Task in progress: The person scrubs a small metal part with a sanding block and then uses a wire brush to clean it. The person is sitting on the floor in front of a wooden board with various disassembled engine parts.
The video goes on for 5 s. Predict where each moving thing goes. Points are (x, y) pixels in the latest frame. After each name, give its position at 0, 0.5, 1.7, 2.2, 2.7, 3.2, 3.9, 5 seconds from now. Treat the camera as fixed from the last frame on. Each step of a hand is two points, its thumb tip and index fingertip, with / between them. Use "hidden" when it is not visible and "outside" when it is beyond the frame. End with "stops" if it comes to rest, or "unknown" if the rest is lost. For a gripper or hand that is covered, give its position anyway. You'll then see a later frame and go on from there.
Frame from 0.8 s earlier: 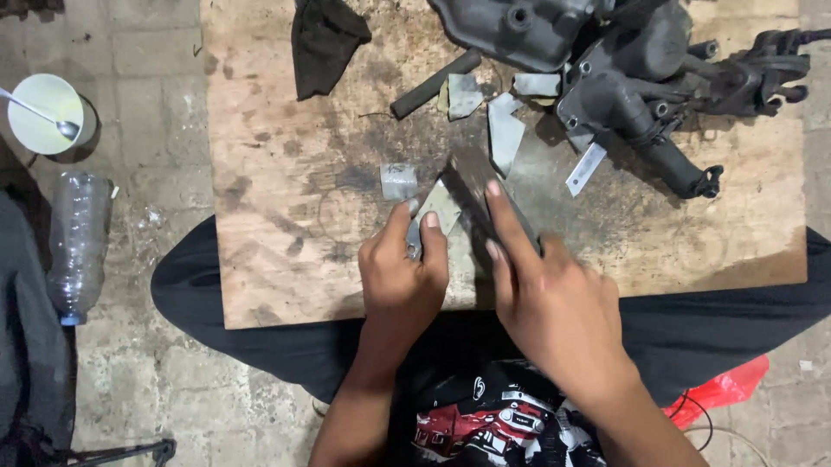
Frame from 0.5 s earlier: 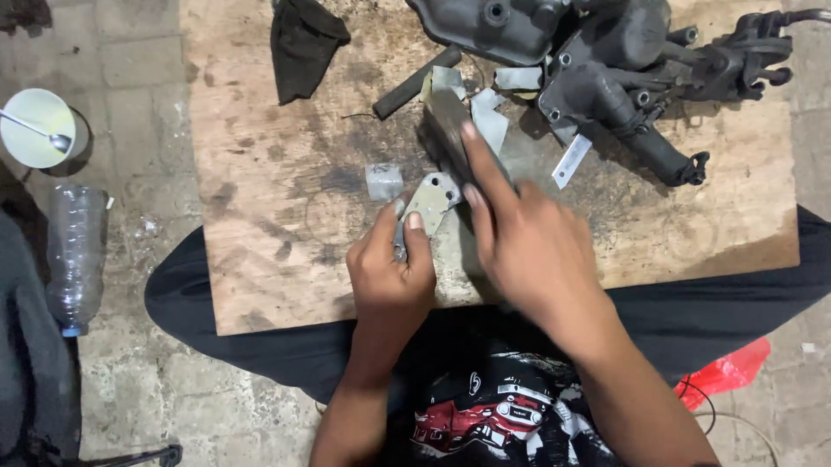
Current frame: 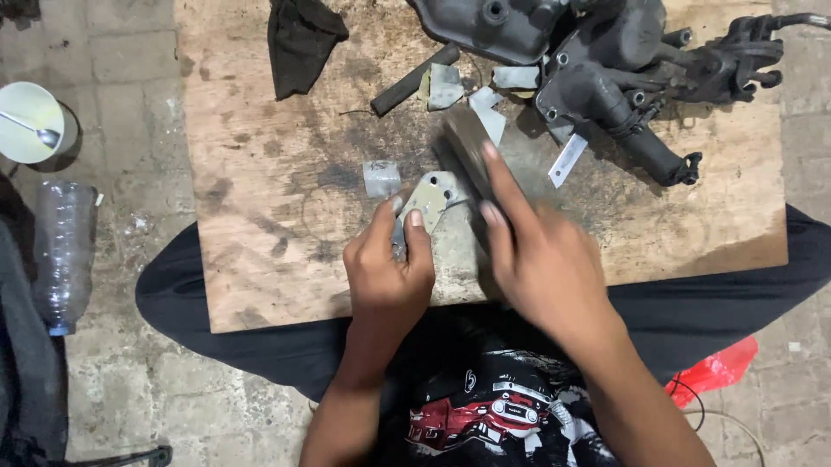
wire brush with dark wooden handle: (480, 166) (498, 198) (481, 148) (477, 153) (465, 146) (448, 136) (450, 228) (425, 189)
flat metal bracket with holes: (430, 200) (430, 201) (435, 203) (441, 208) (441, 208) (429, 207) (425, 202) (453, 199)
left hand: (415, 221)/(414, 195) (413, 224)/(410, 200) (417, 223)/(421, 193) (420, 225)/(424, 199) (425, 225)/(428, 196) (417, 225)/(417, 188) (395, 229)/(392, 218) (421, 240)/(401, 226)
right hand: (494, 212)/(492, 145) (509, 244)/(509, 180) (494, 187)/(494, 118) (485, 196)/(488, 130) (474, 196)/(477, 132) (461, 188)/(462, 120) (465, 284)/(456, 216) (444, 236)/(437, 169)

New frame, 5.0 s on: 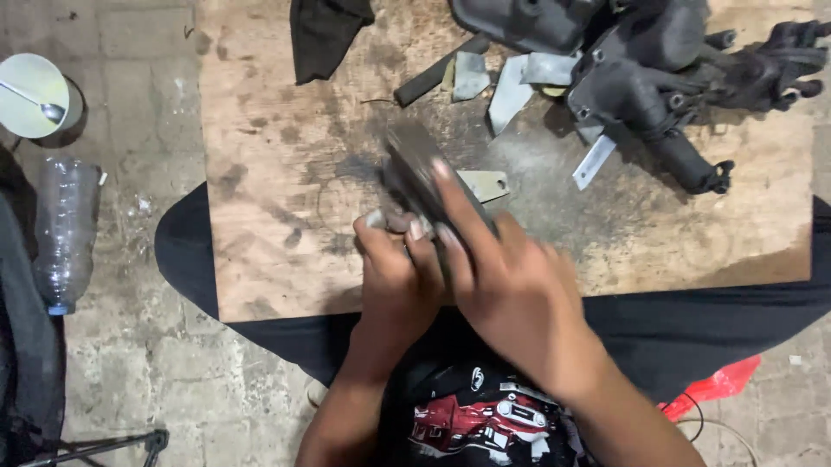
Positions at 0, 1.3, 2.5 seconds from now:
wire brush with dark wooden handle: (431, 184) (519, 191) outside
flat metal bracket with holes: (461, 195) (439, 198) (450, 196)
left hand: (426, 237)/(405, 220) (404, 229)/(391, 213) (439, 210)/(428, 196)
right hand: (450, 235)/(445, 165) (533, 245)/(540, 175) (545, 89)/(498, 57)

